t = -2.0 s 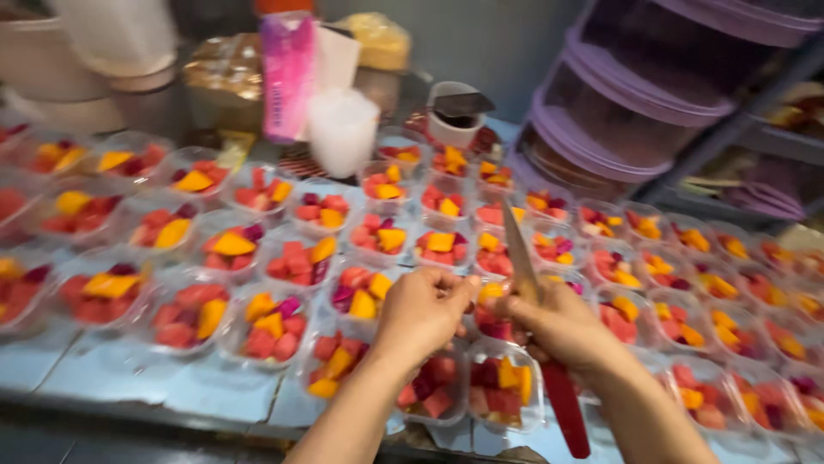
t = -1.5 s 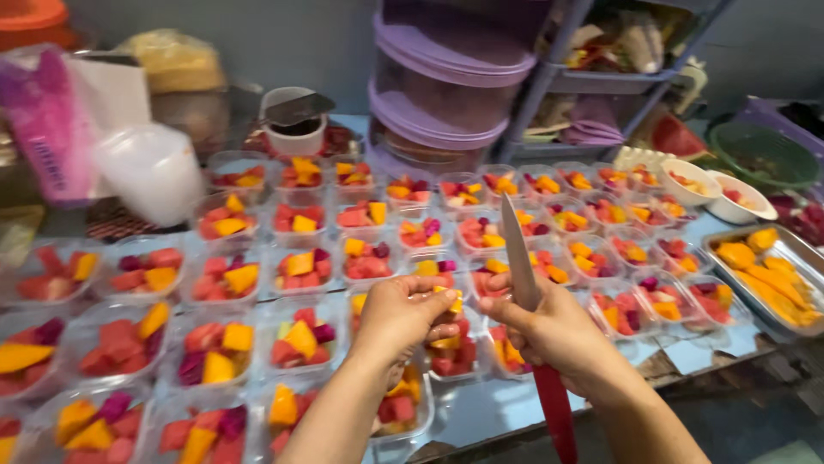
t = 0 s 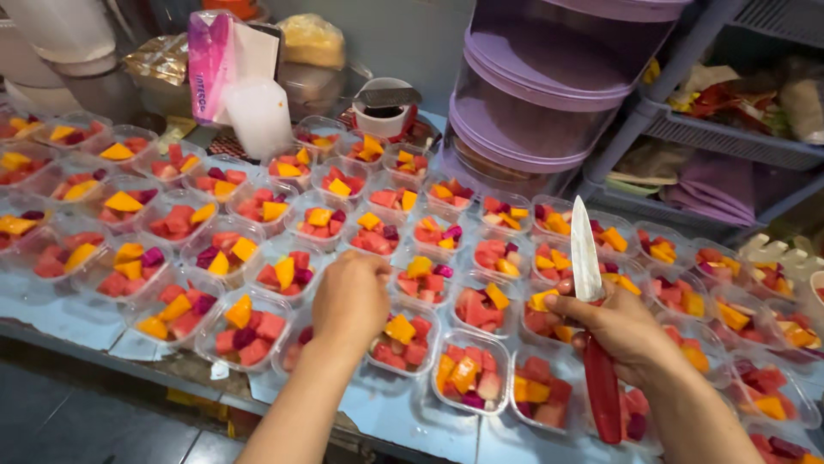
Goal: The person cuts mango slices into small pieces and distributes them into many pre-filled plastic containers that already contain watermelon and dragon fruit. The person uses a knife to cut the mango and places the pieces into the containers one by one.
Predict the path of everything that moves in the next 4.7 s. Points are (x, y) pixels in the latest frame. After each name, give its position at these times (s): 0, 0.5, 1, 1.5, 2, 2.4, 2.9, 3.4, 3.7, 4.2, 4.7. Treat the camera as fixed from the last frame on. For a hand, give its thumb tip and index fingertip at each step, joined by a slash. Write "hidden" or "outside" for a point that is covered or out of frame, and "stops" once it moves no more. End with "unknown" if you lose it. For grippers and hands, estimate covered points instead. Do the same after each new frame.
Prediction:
red-handled knife: (592, 316) (597, 328) (559, 280) (528, 231) (637, 340) (696, 386) (715, 415) (728, 427) outside outside outside
small orange mango piece: (543, 300) (550, 306) (514, 273) hidden hidden hidden hidden hidden hidden hidden hidden
left hand: (381, 277)/(385, 271) (420, 267)/(415, 264) (414, 282)/(417, 272) (424, 288)/(425, 269) (433, 211)/(432, 210) (423, 211)/(422, 207) (427, 221)/(422, 212) (441, 211)/(431, 208) (544, 261)/(537, 243) outside outside
right hand: (550, 301)/(559, 296) (558, 305)/(560, 306) (526, 271)/(532, 268) (498, 225)/(495, 224) (597, 323)/(586, 315) (646, 359)/(638, 361) (670, 383)/(655, 375) (687, 387)/(678, 394) outside outside outside

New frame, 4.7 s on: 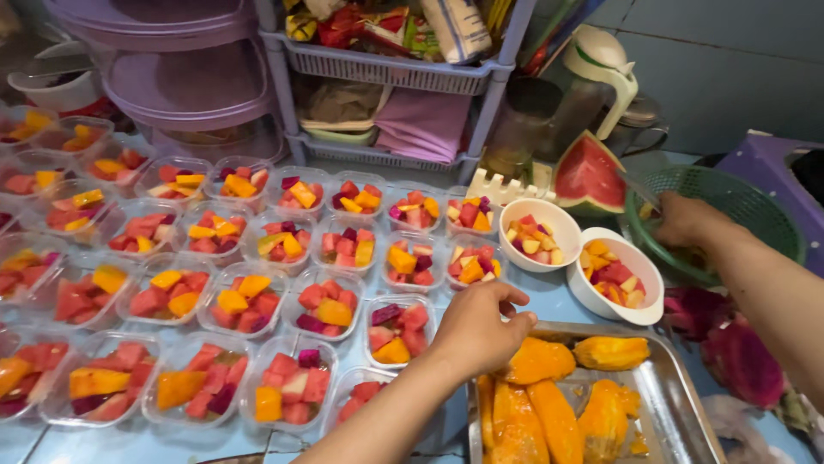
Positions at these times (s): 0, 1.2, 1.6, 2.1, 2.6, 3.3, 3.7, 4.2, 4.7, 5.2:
red-handled knife: (657, 209) (653, 215) (685, 227) (672, 224) (579, 251) (396, 329) (380, 329) (466, 289) (471, 294) (348, 303)
pale yellow fruit chunk: hidden (512, 325) (487, 328) (478, 342) (457, 333) hidden hidden hidden hidden hidden
pale yellow fruit wedge: hidden hidden hidden hidden (530, 239) (349, 274) (359, 287) (386, 266) (376, 278) (296, 253)
left hand: (531, 320)/(520, 304) (525, 286)/(535, 290) (498, 288)/(508, 292) (490, 299)/(502, 304) (464, 276)/(482, 292) (331, 278)/(338, 297) (361, 291)/(359, 308) (381, 247)/(388, 276) (367, 266)/(371, 283) (288, 255)/(292, 265)
right hand: (649, 234)/(660, 213) (617, 180)/(633, 196) (637, 189)/(640, 210) (627, 217)/(650, 228) (542, 228)/(539, 231) (394, 276)/(386, 298) (375, 274)/(364, 298) (454, 217)/(445, 257) (456, 220)/(450, 265) (331, 247)/(332, 268)

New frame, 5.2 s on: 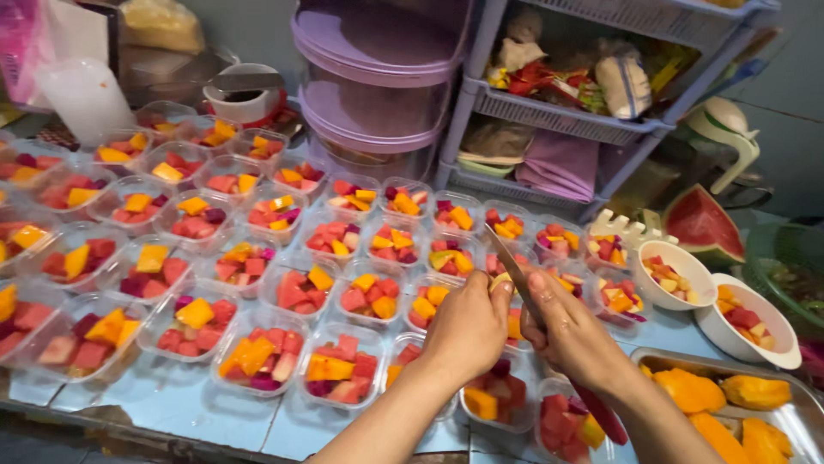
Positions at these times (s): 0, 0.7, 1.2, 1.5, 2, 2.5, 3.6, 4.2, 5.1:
red-handled knife: (548, 330) (597, 298) (601, 300) (490, 275) (329, 263) (305, 265) (282, 243) (433, 323) (524, 324)
pale yellow fruit wedge: (502, 284) (465, 303) (418, 296) (348, 261) (211, 239) (157, 236) (157, 237) (308, 260) (414, 278)
tiny pale fruit bit: hidden hidden hidden (445, 256) (283, 241) (260, 253) (243, 226) (397, 286) (473, 293)
left hand: (505, 285)/(489, 293) (466, 302)/(453, 311) (417, 294)/(411, 303) (344, 258)/(340, 273) (198, 235)/(210, 249) (140, 230)/(155, 245) (144, 230)/(159, 244) (301, 254)/(306, 268) (409, 277)/(404, 290)
right hand: (541, 281)/(519, 299) (563, 305)/(580, 299) (563, 287)/(576, 295) (461, 251)/(458, 260) (287, 240)/(297, 245) (264, 254)/(281, 258) (248, 225)/(258, 228) (406, 287)/(405, 294) (488, 290)/(482, 299)

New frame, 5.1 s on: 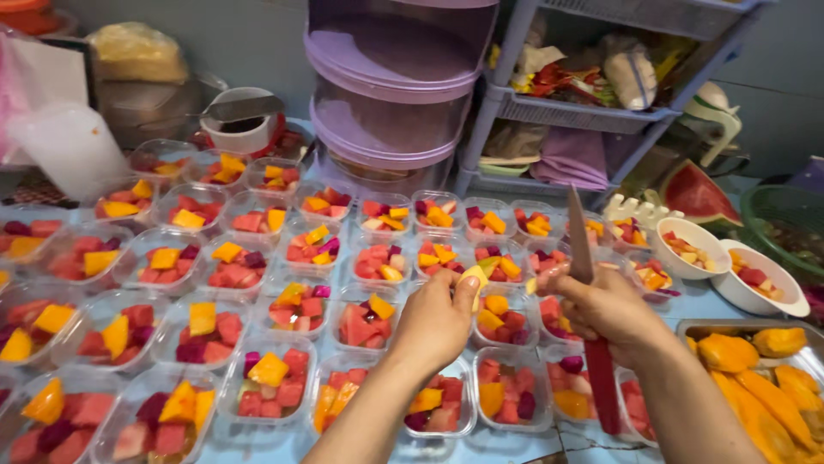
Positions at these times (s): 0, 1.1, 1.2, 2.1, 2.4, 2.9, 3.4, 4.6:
red-handled knife: (590, 307) (755, 314) (785, 293) (586, 317) (585, 323) (604, 336) (629, 361) (685, 282)
pale yellow fruit wedge: (474, 280) (569, 277) (567, 278) (533, 272) (533, 278) (561, 302) (589, 326) (560, 317)
left hand: (473, 280)/(462, 293) (573, 277)/(558, 286) (572, 277)/(556, 286) (541, 276)/(521, 286) (542, 282)/(522, 294) (571, 304)/(552, 312) (597, 326)/(579, 345) (570, 327)/(551, 335)
right hand: (548, 280)/(541, 289) (716, 277)/(709, 286) (747, 257)/(752, 267) (577, 265)/(536, 274) (570, 277)/(534, 259) (588, 292)/(565, 310) (614, 289)/(599, 328) (647, 279)/(634, 259)

